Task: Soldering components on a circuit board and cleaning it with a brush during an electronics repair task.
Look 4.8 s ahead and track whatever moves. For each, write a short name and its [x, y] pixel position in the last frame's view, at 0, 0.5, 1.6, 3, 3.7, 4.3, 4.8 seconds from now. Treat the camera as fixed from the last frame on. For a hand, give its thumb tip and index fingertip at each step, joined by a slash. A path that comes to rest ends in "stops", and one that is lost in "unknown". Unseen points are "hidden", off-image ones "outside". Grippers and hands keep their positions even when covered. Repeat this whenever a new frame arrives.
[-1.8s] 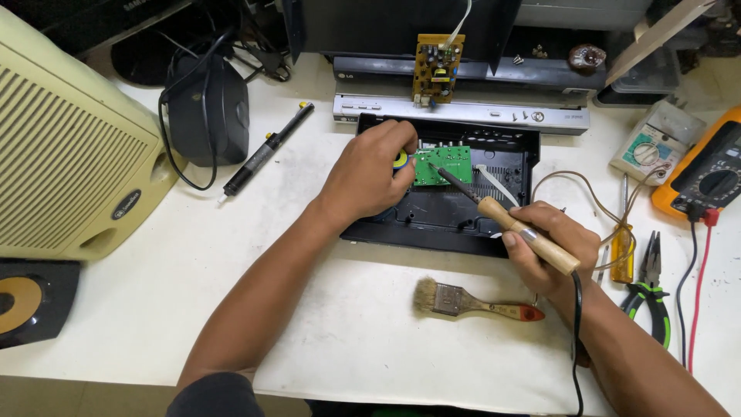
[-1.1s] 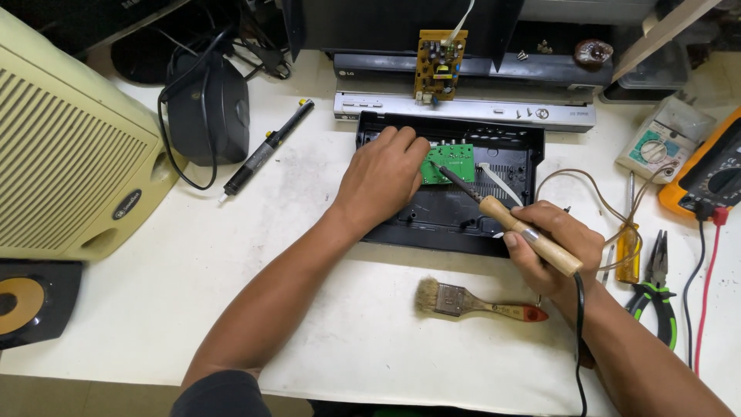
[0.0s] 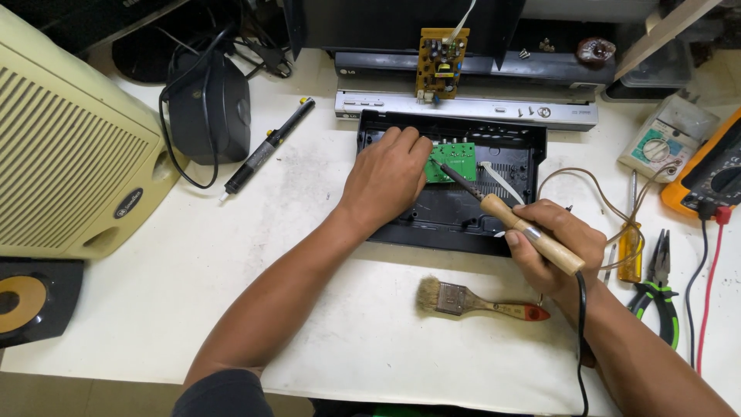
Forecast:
wooden-handled soldering iron: [504, 213] [503, 213] [505, 214] [539, 205] [539, 207] [542, 206] [552, 204]
blue and yellow solder spool: hidden hidden hidden [309, 163] [305, 173] [301, 181] [301, 181]
left hand: [415, 162]/[421, 153] [415, 162]/[421, 155] [415, 161]/[419, 155] [325, 158]/[315, 150] [328, 181]/[310, 151] [398, 178]/[394, 145] [422, 187]/[446, 137]
right hand: [509, 225]/[516, 210] [506, 226]/[516, 211] [509, 226]/[516, 211] [555, 228]/[563, 208] [551, 226]/[559, 206] [556, 222]/[559, 205] [567, 216]/[571, 203]

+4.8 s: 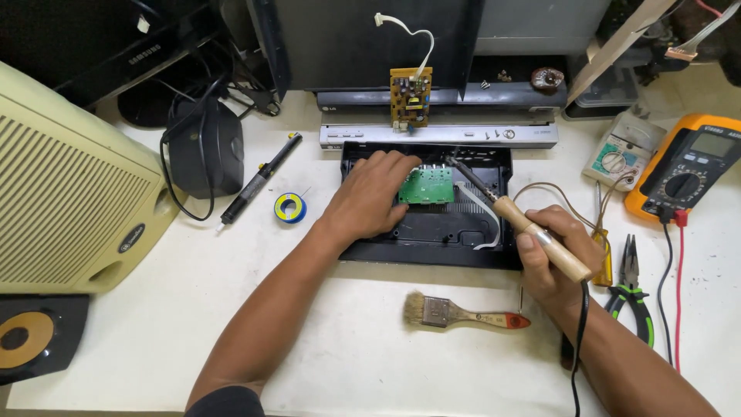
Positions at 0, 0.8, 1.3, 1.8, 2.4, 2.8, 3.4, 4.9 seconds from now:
wooden-handled soldering iron: [514, 217] [543, 196] [530, 203] [522, 218] [503, 236] stops
green circuit board: [426, 185] [433, 170] [432, 172] [413, 154] stops
left hand: [401, 208]/[418, 162] [412, 192]/[419, 151] [416, 196]/[420, 156] [397, 174]/[406, 141] [394, 171]/[395, 142] [396, 175]/[391, 154] [396, 175]/[389, 161] [398, 176]/[388, 165]
right hand: [526, 227]/[531, 215] [547, 218]/[556, 202] [540, 220]/[553, 206] [526, 235]/[543, 215] [505, 251]/[519, 230] [493, 249]/[510, 229] stops

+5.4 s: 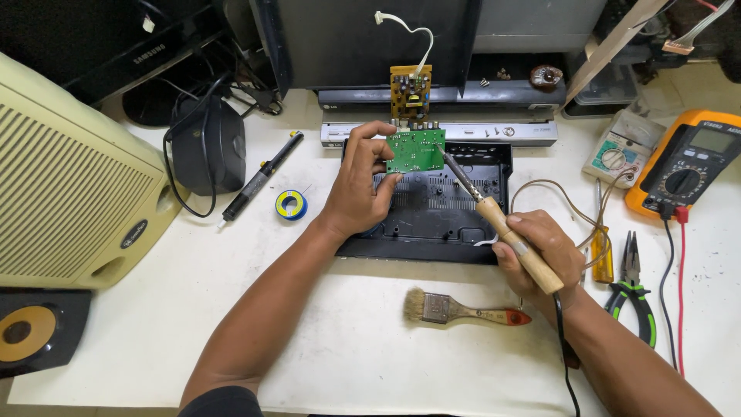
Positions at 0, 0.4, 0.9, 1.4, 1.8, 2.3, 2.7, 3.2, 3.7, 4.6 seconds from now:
wooden-handled soldering iron: [498, 219] [502, 217] [524, 213] hidden outside outside outside stops
green circuit board: [415, 151] [414, 151] [414, 150] [410, 143] [423, 149] [426, 144] [429, 155] [420, 161] [412, 158] [412, 156]
left hand: [399, 171]/[389, 158] [398, 170]/[388, 160] [397, 176]/[389, 159] [397, 169]/[384, 151] [408, 175]/[391, 147] [414, 175]/[393, 143] [418, 186]/[390, 115] [426, 194]/[401, 139] [425, 194]/[395, 141] [419, 186]/[397, 135]
right hand: [493, 240]/[512, 220] [499, 241]/[517, 219] [524, 254]/[544, 227] [685, 368]/[631, 319] outside unknown

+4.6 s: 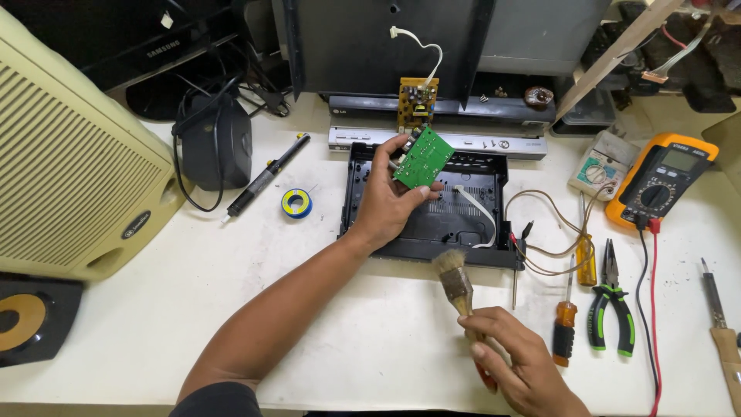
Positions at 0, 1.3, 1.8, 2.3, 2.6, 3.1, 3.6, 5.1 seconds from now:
green circuit board: [423, 159] [437, 169] [440, 177] [439, 174] [440, 170] [438, 172] [434, 172] [373, 110]
paintbrush with red-tipped handle: [464, 308] [462, 218] [467, 240] [533, 171] [472, 191] [477, 199] [540, 156] [446, 310]
black device chassis tray: [428, 207] [428, 207] [428, 207] [428, 207] [428, 207] [428, 207] [428, 207] [418, 265]
left hand: [428, 187]/[409, 139] [404, 163]/[424, 147] [419, 170]/[431, 151] [416, 169]/[431, 151] [409, 166]/[425, 151] [410, 168]/[424, 152] [408, 167]/[422, 154] [331, 114]/[346, 95]
right hand: [481, 341]/[461, 325] [468, 222]/[465, 208] [471, 244]/[469, 229] [513, 183]/[516, 176] [476, 198]/[480, 184] [480, 206]/[484, 194] [520, 175]/[522, 167] [442, 341]/[435, 321]

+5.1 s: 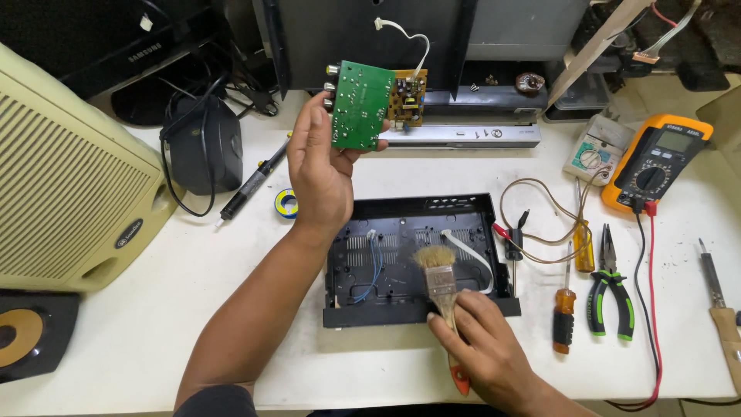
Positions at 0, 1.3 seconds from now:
green circuit board: [361, 105] [419, 162]
paintbrush with red-tipped handle: [445, 305] [474, 212]
black device chassis tray: [415, 261] [419, 198]
left hand: [318, 112]/[333, 92] [393, 160]/[406, 148]
right hand: [442, 335]/[434, 316] [480, 236]/[483, 207]

